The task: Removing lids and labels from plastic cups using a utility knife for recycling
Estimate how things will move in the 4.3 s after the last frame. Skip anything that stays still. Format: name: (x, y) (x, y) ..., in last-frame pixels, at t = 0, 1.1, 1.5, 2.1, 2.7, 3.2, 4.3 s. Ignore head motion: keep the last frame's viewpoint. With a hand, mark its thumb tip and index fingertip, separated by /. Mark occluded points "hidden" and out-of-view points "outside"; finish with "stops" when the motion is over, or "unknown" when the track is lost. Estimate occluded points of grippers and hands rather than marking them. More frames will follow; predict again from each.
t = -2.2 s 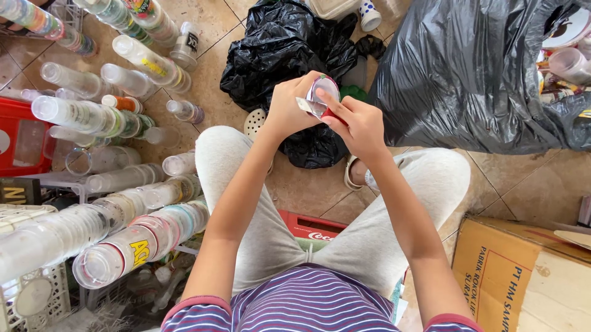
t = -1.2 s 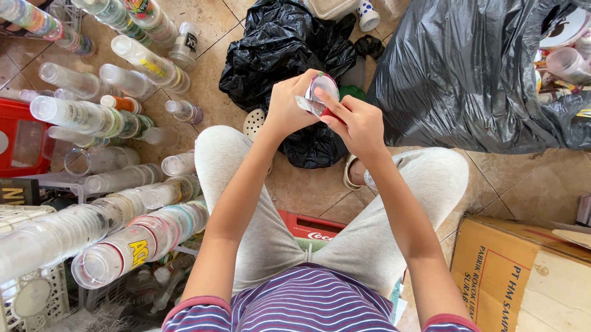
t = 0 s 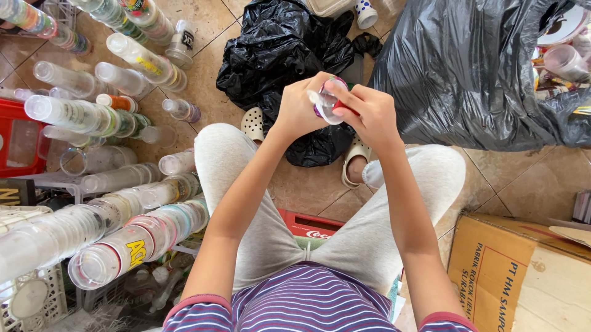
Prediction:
purple-labelled plastic cup: (328, 99) (320, 91) (320, 79) (314, 97) (312, 89) (317, 77) (323, 80)
red utility knife: (341, 106) (343, 105) (351, 96) (363, 97) (358, 102) (373, 81) (383, 89)
left hand: (347, 107)/(336, 87) (328, 84)/(326, 70) (324, 97)/(322, 54) (319, 105)/(325, 73) (317, 98)/(320, 63) (316, 95)/(314, 61) (343, 95)/(333, 59)
right hand: (334, 112)/(326, 87) (337, 110)/(329, 80) (342, 94)/(342, 70) (356, 96)/(353, 74) (351, 104)/(346, 81) (359, 84)/(352, 79) (355, 84)/(353, 83)

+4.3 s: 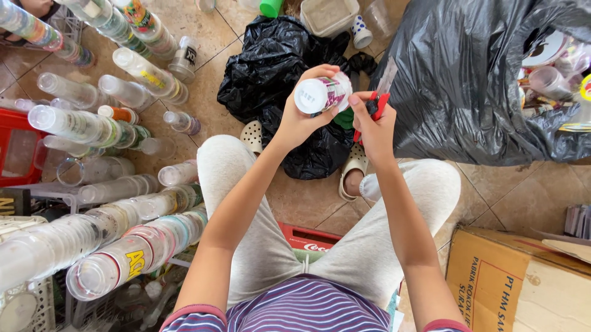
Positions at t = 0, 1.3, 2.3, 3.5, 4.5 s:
purple-labelled plastic cup: (322, 94) (308, 98) (294, 80) (314, 90) (306, 92)
red utility knife: (380, 103) (359, 105) (351, 111) (366, 103) (360, 107)
left hand: (342, 108)/(332, 74) (333, 107)/(311, 83) (310, 83)/(297, 63) (332, 95)/(326, 75) (329, 104)/(314, 72)
right hand: (353, 98)/(351, 97) (354, 110)/(354, 77) (343, 121)/(343, 85) (364, 114)/(362, 77) (353, 109)/(354, 85)

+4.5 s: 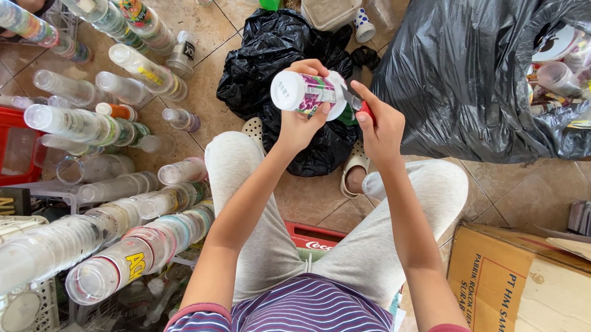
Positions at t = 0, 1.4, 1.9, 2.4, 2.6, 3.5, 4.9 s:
purple-labelled plastic cup: (307, 93) (293, 88) (311, 86) (307, 84) (307, 83) (281, 73) (308, 89)
red utility knife: (363, 108) (352, 109) (371, 106) (363, 103) (363, 102) (352, 74) (362, 85)
left hand: (331, 105)/(315, 73) (309, 88)/(287, 64) (326, 90)/(315, 66) (320, 86)/(310, 63) (320, 84)/(308, 61) (269, 61)/(292, 62) (304, 73)/(289, 62)
right hand: (355, 110)/(356, 85) (348, 112)/(343, 90) (342, 106)/(343, 100) (338, 103)/(338, 108) (339, 103)/(338, 107) (335, 85)/(337, 82) (344, 83)/(345, 82)

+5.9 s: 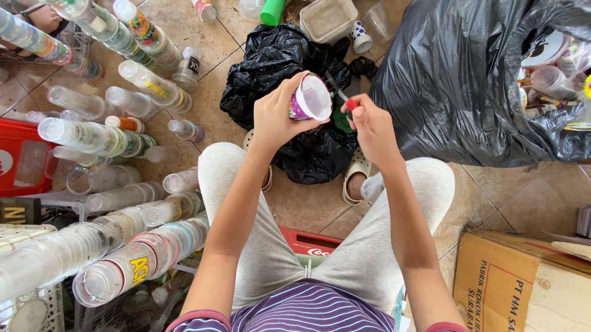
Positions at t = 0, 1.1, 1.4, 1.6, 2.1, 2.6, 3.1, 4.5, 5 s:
purple-labelled plastic cup: (309, 99) (308, 101) (313, 104) (308, 102) (316, 105) (316, 101) (315, 105) (324, 122) (320, 100)
left hand: (328, 117)/(307, 73) (325, 127)/(308, 79) (329, 126)/(314, 80) (325, 127)/(307, 78) (327, 132)/(318, 86) (324, 122)/(319, 87) (321, 121)/(322, 95) (322, 136)/(325, 110) (325, 123)/(320, 82)
right hand: (358, 104)/(343, 112) (344, 119)/(353, 121) (344, 113)/(354, 117) (346, 116)/(355, 121) (347, 114)/(357, 118) (345, 110)/(356, 116) (348, 112)/(356, 120) (338, 117)/(354, 122) (338, 88)/(351, 105)

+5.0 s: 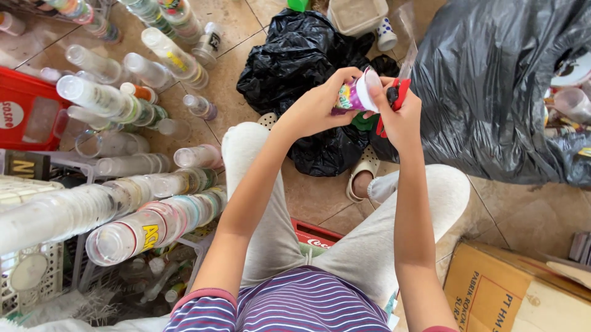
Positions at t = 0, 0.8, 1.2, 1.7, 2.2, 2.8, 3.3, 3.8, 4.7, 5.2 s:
purple-labelled plastic cup: (357, 94) (297, 81) (267, 77) (226, 61) (174, 88) (201, 115) (195, 118) (204, 188) stops
red utility knife: (397, 92) (312, 131) (298, 121) (282, 162) stops
left hand: (355, 118)/(358, 76) (311, 99)/(311, 80) (284, 101)/(280, 88) (262, 81)/(254, 65) (210, 115)/(196, 105) (236, 138)/(228, 127) (229, 141)/(219, 132) (199, 100)/(192, 90) (311, 57)/(311, 48) (306, 71)/(305, 70)
right hand: (373, 85)/(383, 104) (311, 114)/(317, 119) (302, 118)/(316, 114) (250, 89)/(252, 78) (224, 113)/(214, 103) (235, 132)/(230, 129) (231, 130)/(224, 125) (242, 118)/(245, 123) (336, 78)/(338, 60) (355, 88)/(353, 74)

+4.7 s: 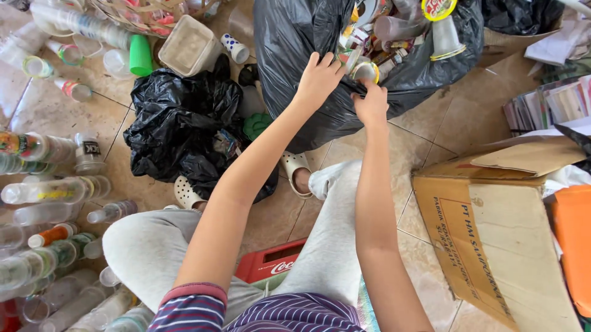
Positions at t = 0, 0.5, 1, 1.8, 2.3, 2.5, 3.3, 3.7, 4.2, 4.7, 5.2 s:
green-labelled plastic cup: (348, 61) (348, 61) (348, 61) (348, 61) (395, 81) (419, 74) (410, 120) (437, 154) (436, 174) (434, 182) (419, 197)
left hand: (337, 73)/(340, 64) (328, 92)/(327, 90) (337, 100)/(338, 98) (353, 100)/(361, 92) (356, 102)/(369, 87) (363, 99)/(375, 86) (376, 123)/(404, 67) (393, 147)/(420, 113) (394, 166)/(417, 131) (392, 167)/(413, 137) (385, 194)/(393, 166)
right hand: (355, 97)/(361, 80) (370, 120)/(372, 104) (389, 90)/(394, 81) (380, 92)/(394, 64) (391, 91)/(392, 83) (421, 79)/(426, 73) (406, 112)/(412, 101) (441, 144)/(440, 122) (415, 174)/(436, 133) (408, 181)/(428, 143) (401, 199)/(405, 169)

